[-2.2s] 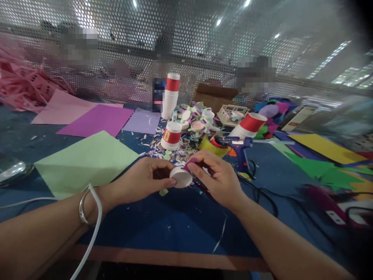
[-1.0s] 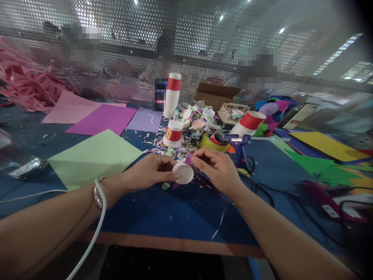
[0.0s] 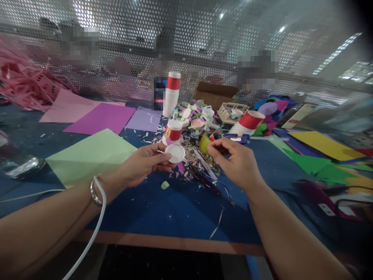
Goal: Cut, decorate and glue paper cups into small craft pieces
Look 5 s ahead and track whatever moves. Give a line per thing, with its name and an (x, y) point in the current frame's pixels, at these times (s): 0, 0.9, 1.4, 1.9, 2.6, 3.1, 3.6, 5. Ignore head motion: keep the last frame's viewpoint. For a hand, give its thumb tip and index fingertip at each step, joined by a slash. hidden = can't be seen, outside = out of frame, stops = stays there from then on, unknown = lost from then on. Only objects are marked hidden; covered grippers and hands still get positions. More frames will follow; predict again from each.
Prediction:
white paper cup base with purple tabs: (175, 153) (174, 151) (171, 148) (173, 150) (158, 133) (159, 135) (166, 140) (159, 141)
blue hot glue gun: (237, 139) (237, 139) (237, 139) (235, 141) (234, 142) (230, 142) (230, 142) (235, 138)
left hand: (174, 154)/(171, 153) (174, 158)/(166, 154) (171, 149)/(161, 151) (173, 155)/(164, 153) (158, 135)/(151, 138) (159, 135)/(154, 139) (164, 142)/(159, 144) (158, 138)/(157, 141)
right hand: (210, 148)/(209, 151) (232, 148)/(237, 152) (236, 147)/(244, 151) unknown

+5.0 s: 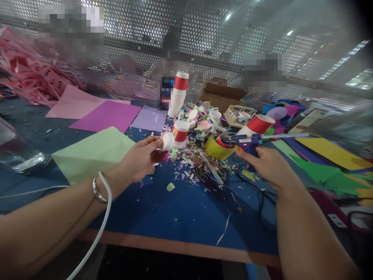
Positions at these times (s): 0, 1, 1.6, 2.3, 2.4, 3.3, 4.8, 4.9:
white paper cup base with purple tabs: (167, 142) (173, 153) (175, 157) (175, 158) (175, 158) (175, 153) stops
blue hot glue gun: (245, 142) (246, 149) (231, 159) (229, 160) (229, 160) (228, 159) (225, 160) (225, 160)
left hand: (166, 139)/(165, 142) (170, 151)/(171, 150) (172, 155)/(176, 151) (173, 155)/(175, 153) (173, 156)/(175, 153) (171, 149)/(174, 146) (173, 152)/(171, 151) (172, 152)/(171, 151)
right hand: (236, 152)/(248, 163) (231, 162)/(239, 176) (220, 169)/(218, 176) (220, 169)/(217, 175) (220, 168)/(220, 178) (221, 168)/(219, 172) (219, 169)/(221, 179) (219, 169)/(221, 178)

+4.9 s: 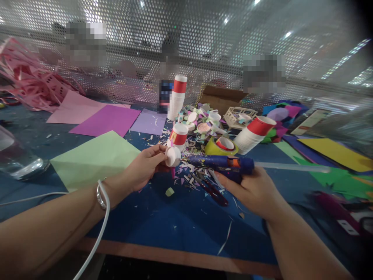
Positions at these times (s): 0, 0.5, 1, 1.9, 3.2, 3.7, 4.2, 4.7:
white paper cup base with purple tabs: (173, 156) (172, 157) (172, 156) (172, 154) (165, 146) (162, 143) (165, 147) (170, 153)
blue hot glue gun: (224, 164) (225, 164) (224, 164) (249, 144) (242, 149) stops
left hand: (171, 156)/(169, 155) (170, 156)/(170, 155) (169, 154)/(169, 153) (170, 155)/(168, 154) (162, 147)/(160, 146) (161, 143)/(159, 143) (162, 148)/(162, 148) (167, 152)/(167, 153)
right hand: (218, 173)/(221, 183) (219, 173)/(221, 181) (219, 171)/(222, 180) (238, 152)/(254, 162) (178, 156)/(178, 158) (177, 154)/(177, 157) (185, 167)/(180, 166) (184, 167)/(182, 170)

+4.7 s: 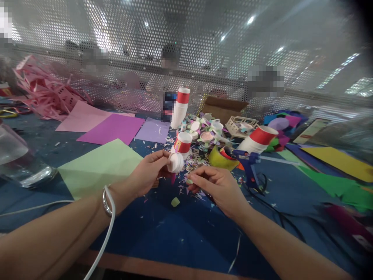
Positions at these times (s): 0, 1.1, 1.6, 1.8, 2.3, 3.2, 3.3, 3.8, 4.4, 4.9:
white paper cup base with purple tabs: (175, 163) (183, 174) (183, 175) (184, 174) (170, 154) (165, 149) (166, 151) (176, 161) (179, 165) (180, 168)
small light green paper petal: (189, 181) (191, 168) (191, 168) (191, 168) hidden hidden hidden hidden hidden hidden
small light green paper petal: hidden hidden hidden hidden hidden (183, 176) (183, 180) (186, 182) (189, 172) (192, 168)
left hand: (173, 161)/(173, 162) (178, 169)/(182, 168) (179, 169)/(182, 169) (180, 170)/(183, 168) (168, 154)/(167, 154) (164, 150)/(162, 150) (165, 152)/(163, 151) (172, 160)/(173, 160) (176, 164)/(176, 166) (179, 165)/(180, 168)
right hand: (191, 177)/(188, 179) (194, 169)/(194, 169) (194, 170)/(194, 169) (193, 170)/(193, 169) (193, 165)/(192, 166) (183, 170)/(186, 177) (183, 179)/(187, 187) (187, 180)/(187, 181) (189, 176)/(190, 167) (188, 176)/(190, 165)

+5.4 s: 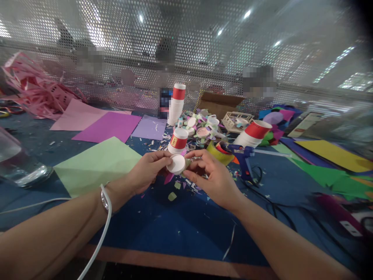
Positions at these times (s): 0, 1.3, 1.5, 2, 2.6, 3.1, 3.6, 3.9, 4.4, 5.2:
white paper cup base with purple tabs: (177, 164) (180, 166) (181, 166) (181, 168) (183, 168) (178, 167) (181, 178) (185, 166) (179, 159) (180, 166)
small light green paper petal: (188, 163) (190, 177) (190, 177) (190, 179) (192, 177) (191, 167) hidden hidden hidden hidden
left hand: (175, 161)/(176, 163) (178, 161)/(182, 161) (179, 161)/(182, 161) (179, 161)/(182, 162) (181, 162)/(182, 161) (179, 159)/(181, 160) (185, 168)/(184, 155) (183, 172)/(181, 168) (175, 161)/(173, 158) (176, 165)/(174, 161)
right hand: (184, 172)/(185, 159) (192, 162)/(194, 170) (192, 162)/(195, 170) (192, 163)/(194, 170) (192, 161)/(193, 171) (197, 157)/(196, 166) (185, 171)/(187, 172) (192, 164)/(192, 164) (222, 163)/(222, 167) (230, 161)/(237, 168)

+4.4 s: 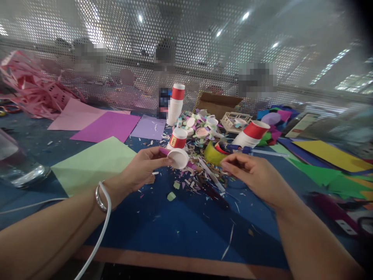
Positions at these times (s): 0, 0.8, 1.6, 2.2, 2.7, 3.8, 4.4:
white paper cup base with purple tabs: (178, 159) (179, 166) (179, 160) (181, 163) (181, 164) (181, 165) (182, 168)
blue hot glue gun: (240, 150) (242, 153) (246, 168) (238, 174) (239, 174) stops
left hand: (175, 161)/(172, 158) (175, 165)/(174, 161) (177, 162)/(174, 156) (178, 166)/(177, 160) (178, 167)/(176, 160) (178, 168)/(176, 161) (180, 169)/(177, 164)
right hand: (221, 163)/(221, 167) (229, 161)/(235, 168) (230, 182)/(239, 199) (226, 185)/(240, 203) (227, 184)/(234, 199) (226, 185)/(230, 197) (228, 184)/(230, 192)

